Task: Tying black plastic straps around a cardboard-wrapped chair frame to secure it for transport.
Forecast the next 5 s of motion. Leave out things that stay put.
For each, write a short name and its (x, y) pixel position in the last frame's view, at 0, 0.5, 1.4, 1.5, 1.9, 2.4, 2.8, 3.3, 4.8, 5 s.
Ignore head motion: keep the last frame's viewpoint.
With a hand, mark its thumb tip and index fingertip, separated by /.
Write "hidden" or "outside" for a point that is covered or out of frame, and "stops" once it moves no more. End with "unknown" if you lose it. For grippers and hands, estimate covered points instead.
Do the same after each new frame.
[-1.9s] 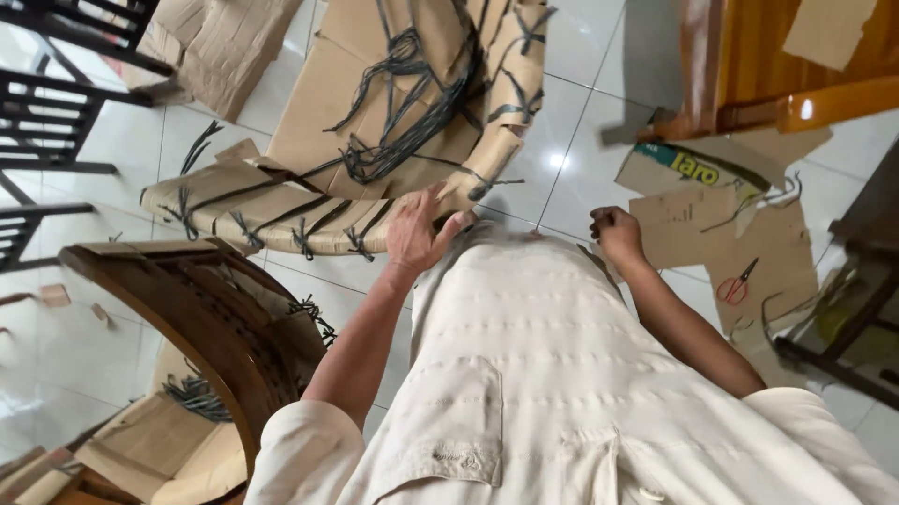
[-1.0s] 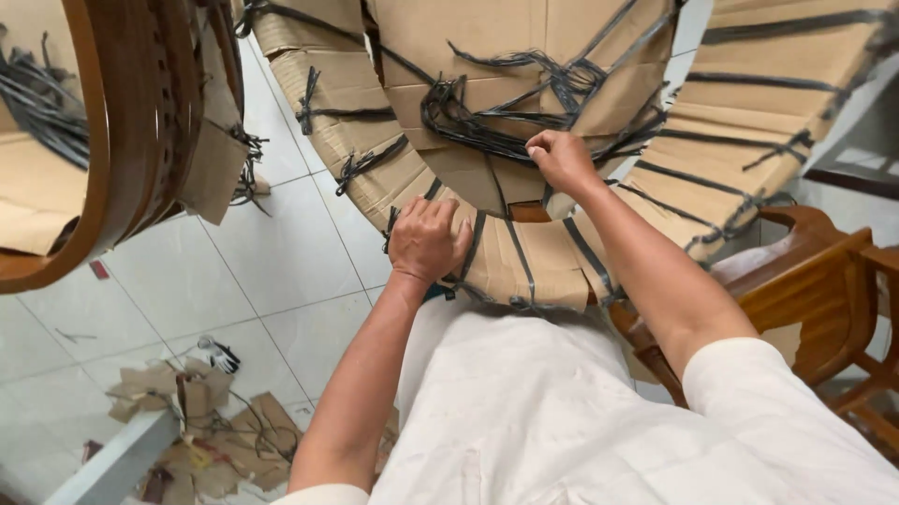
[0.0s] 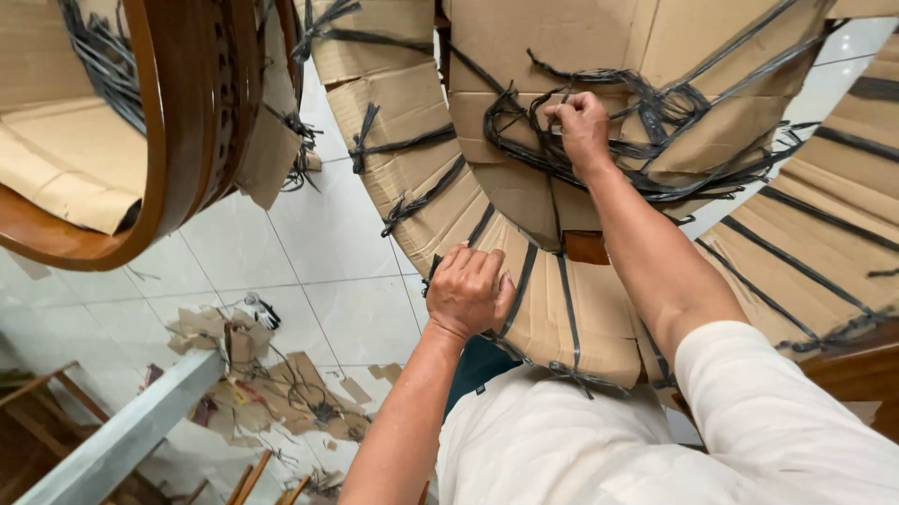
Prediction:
black plastic strap: (551, 123) (628, 192) (478, 478) (460, 492) outside (406, 487) (361, 489) (346, 491) (473, 340) (482, 287)
left hand: (505, 273)/(502, 254) (516, 285)/(515, 256) (438, 464)/(446, 465) (426, 479)/(430, 474) (389, 504)/(398, 490) (376, 495)/(373, 483) (367, 471)/(360, 467) (359, 464)/(338, 483) (489, 275)/(478, 272) (507, 193)/(497, 192)
right hand: (562, 108)/(562, 108) (645, 197)/(631, 187) outside/(465, 494) outside outside outside outside/(361, 503) (351, 502)/(340, 498) (473, 347)/(471, 341) (488, 285)/(486, 282)

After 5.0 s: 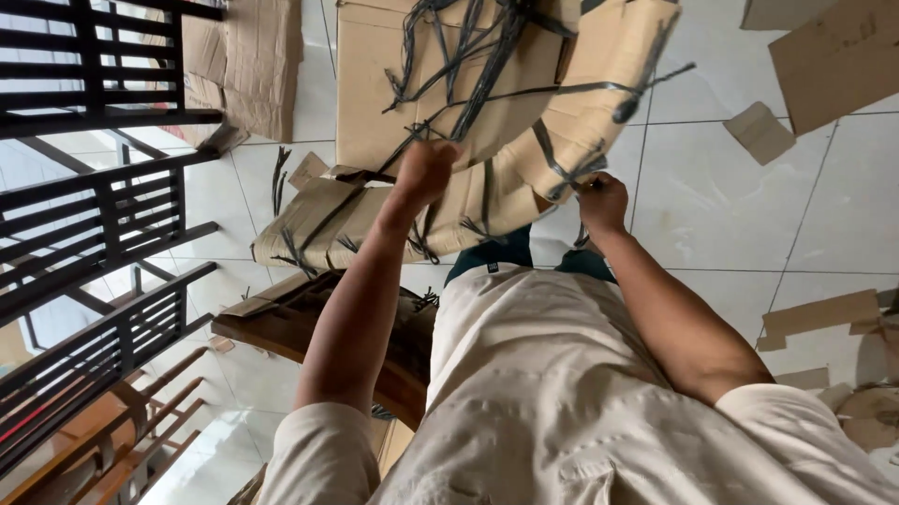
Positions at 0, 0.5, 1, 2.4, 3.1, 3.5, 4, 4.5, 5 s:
black plastic strap: (583, 189) (516, 129) (508, 128) (540, 221) (546, 211) (551, 216) (539, 204) (535, 199) (535, 194)
left hand: (455, 153)/(460, 161) (519, 133)/(515, 166) (509, 113)/(513, 123) (535, 208)/(539, 214) (545, 218)/(519, 228) (539, 197)/(527, 210) (540, 194)/(524, 202) (547, 176)/(528, 191) (543, 163)/(532, 164)
right hand: (582, 182)/(579, 184) (561, 186)/(557, 190) (554, 209)/(552, 213) (543, 243)/(546, 255) (558, 207)/(555, 213) (586, 220)/(579, 233) (549, 228)/(552, 186) (532, 216)/(543, 198) (529, 216)/(526, 216)

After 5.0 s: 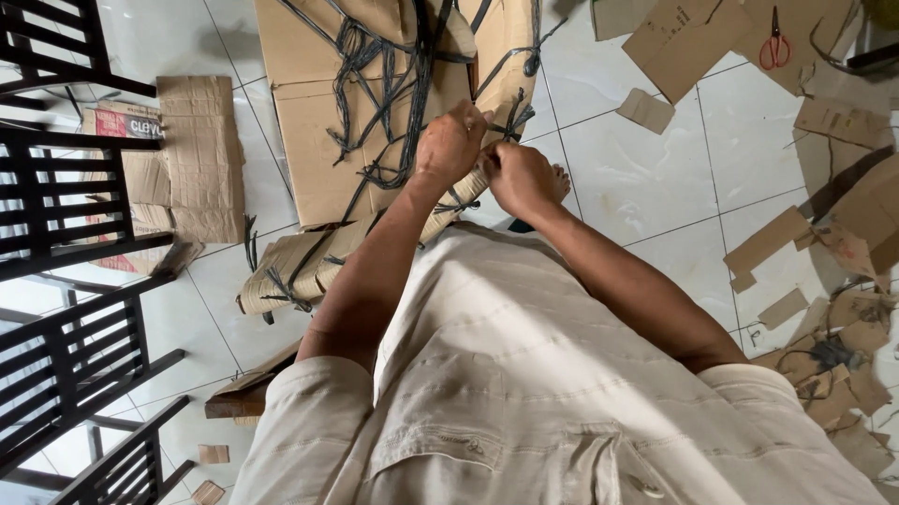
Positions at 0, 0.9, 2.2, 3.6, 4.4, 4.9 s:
black plastic strap: (487, 147) (484, 160) (491, 172) (480, 141) stops
left hand: (484, 120)/(476, 127) (456, 160)/(457, 169) (462, 154)/(460, 168) (487, 152)/(482, 160) (473, 147)/(463, 124) (476, 160)/(461, 127)
right hand: (489, 164)/(487, 167) (524, 170)/(521, 180) (536, 197)/(536, 211) (497, 151)/(486, 148) (486, 148)/(487, 149) (485, 147)/(491, 147)

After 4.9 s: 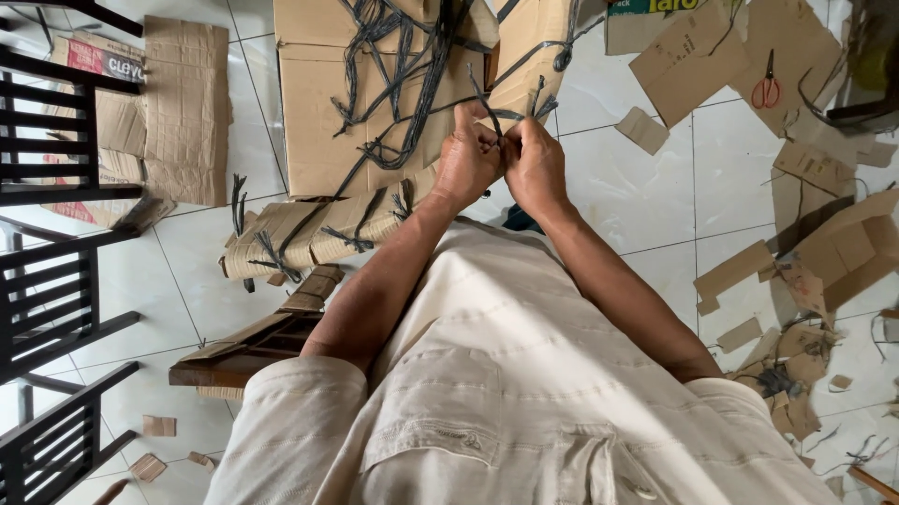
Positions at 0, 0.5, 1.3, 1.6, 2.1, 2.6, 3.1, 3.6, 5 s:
black plastic strap: (499, 133) (498, 138) (498, 141) (499, 141) (499, 140) (502, 148) (479, 143) stops
left hand: (492, 152)/(483, 116) (490, 154)/(479, 123) (488, 150)/(488, 144) (495, 157)/(490, 149) (493, 153)/(490, 152) (478, 154)/(477, 151) (473, 174)/(474, 166) (452, 154)/(452, 137) (405, 162)/(390, 156)
right hand: (504, 140)/(509, 140) (502, 145)/(498, 139) (504, 143)/(498, 148) (506, 141)/(497, 147) (510, 141)/(502, 141) (522, 139)/(524, 149) (561, 164)/(555, 169) (601, 125)/(591, 123) (435, 39)/(445, 41)

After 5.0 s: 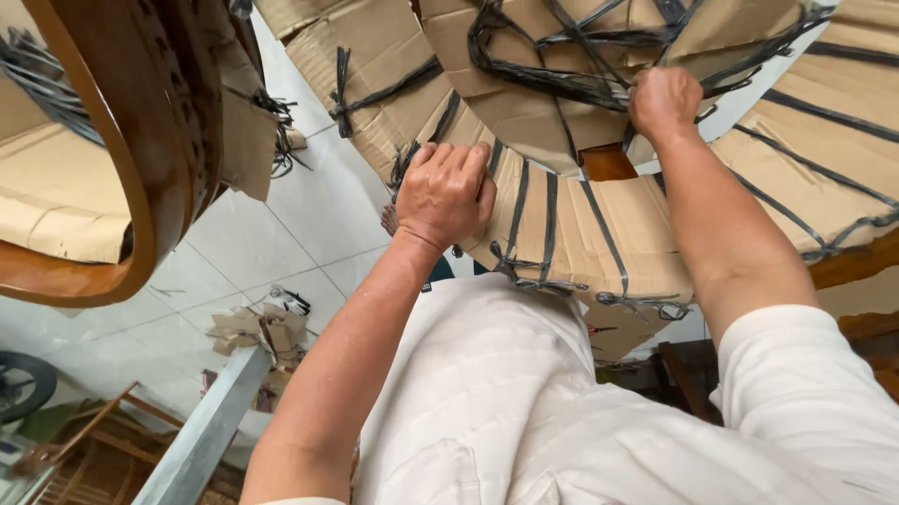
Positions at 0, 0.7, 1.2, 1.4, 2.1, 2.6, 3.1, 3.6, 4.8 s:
black plastic strap: (628, 93) (657, 150) (581, 146) (578, 197) (567, 314) (643, 337) (866, 453) outside outside
left hand: (478, 174)/(482, 151) (531, 185)/(519, 164) (615, 180)/(624, 195) (573, 122)/(594, 129) (551, 281)/(619, 303) (606, 342)/(603, 314) (870, 477)/(853, 455) outside outside
right hand: (645, 88)/(641, 103) (651, 186)/(642, 182) (609, 255)/(611, 243) (592, 290)/(591, 282) (562, 320)/(574, 292) (693, 369)/(682, 342) (821, 455)/(785, 456) outside/(887, 483) outside

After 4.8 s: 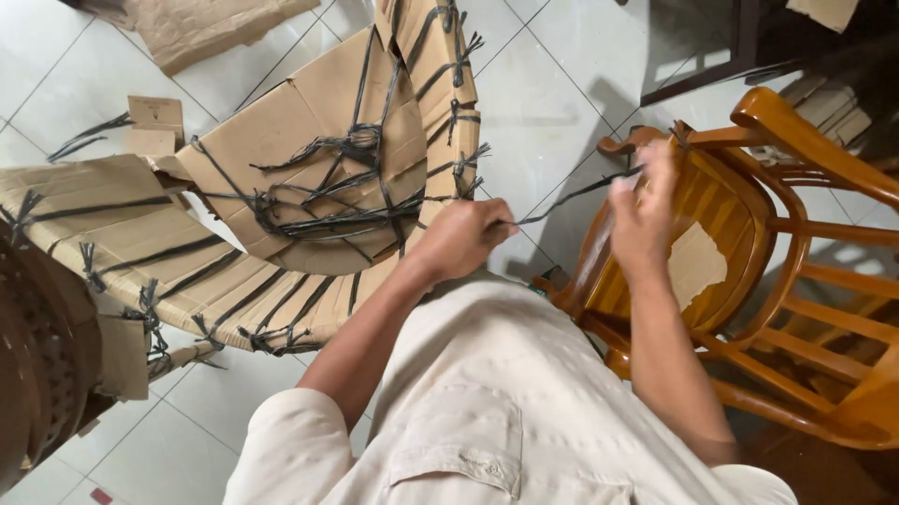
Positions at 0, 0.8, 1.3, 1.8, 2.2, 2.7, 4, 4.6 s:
black plastic strap: (565, 201) (561, 94) (567, 118) (500, 128) (465, 113) (487, 91) (466, 62) (485, 62)
left hand: (510, 232)/(512, 229) (400, 155)/(410, 164) (447, 128)/(447, 133) (416, 133)/(422, 135) (362, 148)/(370, 148) (337, 112)/(346, 115) (470, 67)/(473, 97) (462, 81)/(467, 73)
right hand: (618, 177)/(661, 140) (573, 88)/(572, 90) (509, 99)/(502, 108) (439, 117)/(434, 125) (466, 103)/(464, 118) (532, 89)/(532, 102) (470, 42)/(472, 54) (516, 19)/(521, 41)

